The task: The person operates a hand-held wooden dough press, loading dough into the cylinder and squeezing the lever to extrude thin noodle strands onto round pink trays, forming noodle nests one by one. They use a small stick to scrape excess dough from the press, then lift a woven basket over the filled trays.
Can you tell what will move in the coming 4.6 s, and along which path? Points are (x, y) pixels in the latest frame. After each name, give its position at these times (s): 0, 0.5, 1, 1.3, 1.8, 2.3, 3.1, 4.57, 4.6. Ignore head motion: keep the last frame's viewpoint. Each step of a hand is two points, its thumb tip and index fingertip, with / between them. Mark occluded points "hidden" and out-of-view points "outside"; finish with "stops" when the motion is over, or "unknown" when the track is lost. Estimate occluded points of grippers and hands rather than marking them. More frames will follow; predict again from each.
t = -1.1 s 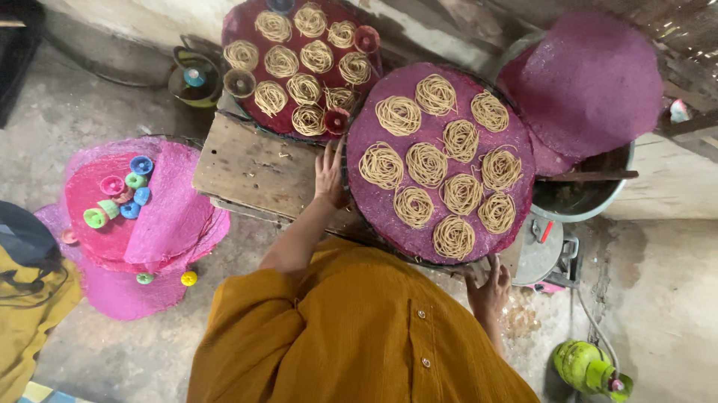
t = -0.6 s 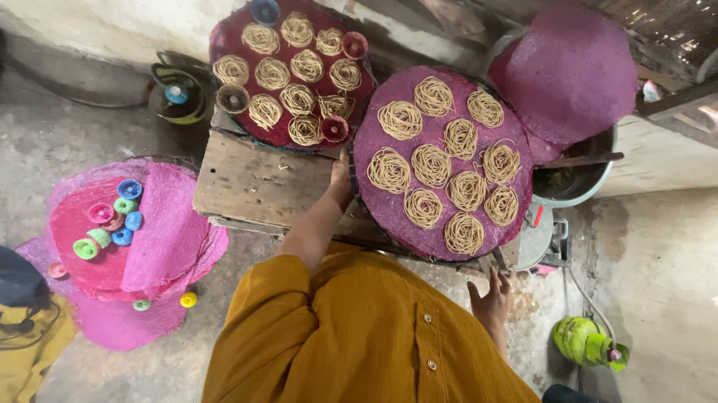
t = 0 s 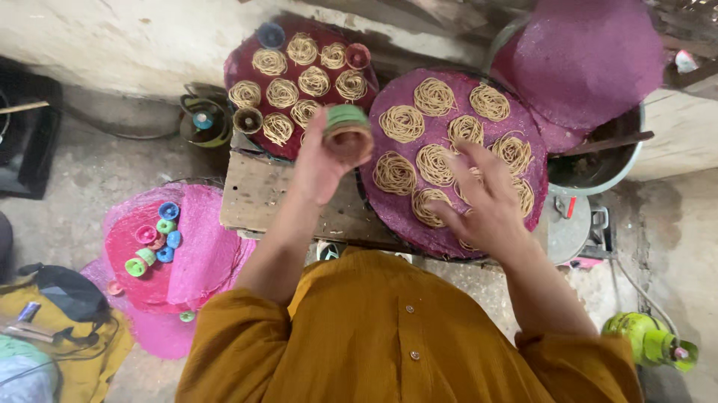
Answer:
round purple-pink tray of noodle nests: (451, 163) (451, 163) (451, 163) (451, 163) (451, 163) (451, 163) (451, 163) (435, 71) (418, 57)
reddish-brown plastic cup: (348, 144) (384, 180) (376, 220) (294, 140) stops
olive-green plastic cup: (348, 130) (344, 144) (341, 156) (416, 183) (501, 239) (454, 188) (382, 109) stops
bright green plastic cup: (347, 121) (365, 139) (383, 158) (394, 169) (396, 159) (439, 190) (525, 117) (348, 23) (348, 23)
pale green plastic cup: (346, 112) hidden hidden hidden (387, 164) (436, 183) (405, 78) (243, 47) (243, 47)
left hand: (323, 111)/(353, 113) (372, 151)/(380, 143) (326, 130)/(353, 133) (429, 158)/(434, 146) (411, 130)/(428, 131) (469, 170)/(465, 162) (416, 37)/(415, 41) (314, 91)/(316, 70) (301, 83)/(301, 61)
right hand: (429, 202)/(451, 155) (387, 198)/(383, 152) (383, 236)/(380, 192) (421, 208)/(450, 156) (493, 252)/(509, 213) (461, 206)/(473, 157) (511, 110)/(557, 61) (554, 104)/(554, 112) (551, 85)/(544, 97)

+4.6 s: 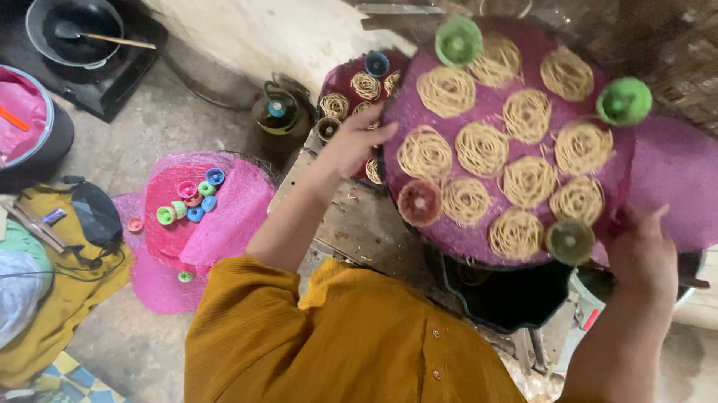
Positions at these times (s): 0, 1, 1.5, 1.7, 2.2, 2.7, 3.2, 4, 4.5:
round purple-pink tray of noodle nests: (507, 141) (396, 118) (392, 121) (407, 140) stops
dark woven basket tray: hidden hidden hidden hidden hidden (346, 247) (348, 242) (342, 242) (343, 267)
left hand: (396, 126)/(401, 106) (345, 113)/(328, 99) (340, 112)/(322, 99) (307, 115)/(286, 96) (240, 244)/(234, 251) (342, 243)/(343, 242) (341, 238)/(332, 244) (340, 238)/(338, 239) (321, 270)/(323, 263)
right hand: (622, 211)/(610, 217) (457, 91)/(446, 116) (463, 95)/(468, 109) (489, 86)/(490, 92) (526, 228)/(526, 207) (507, 294)/(506, 279) (508, 314)/(506, 300) (505, 348)/(502, 328) (487, 370)/(484, 347)

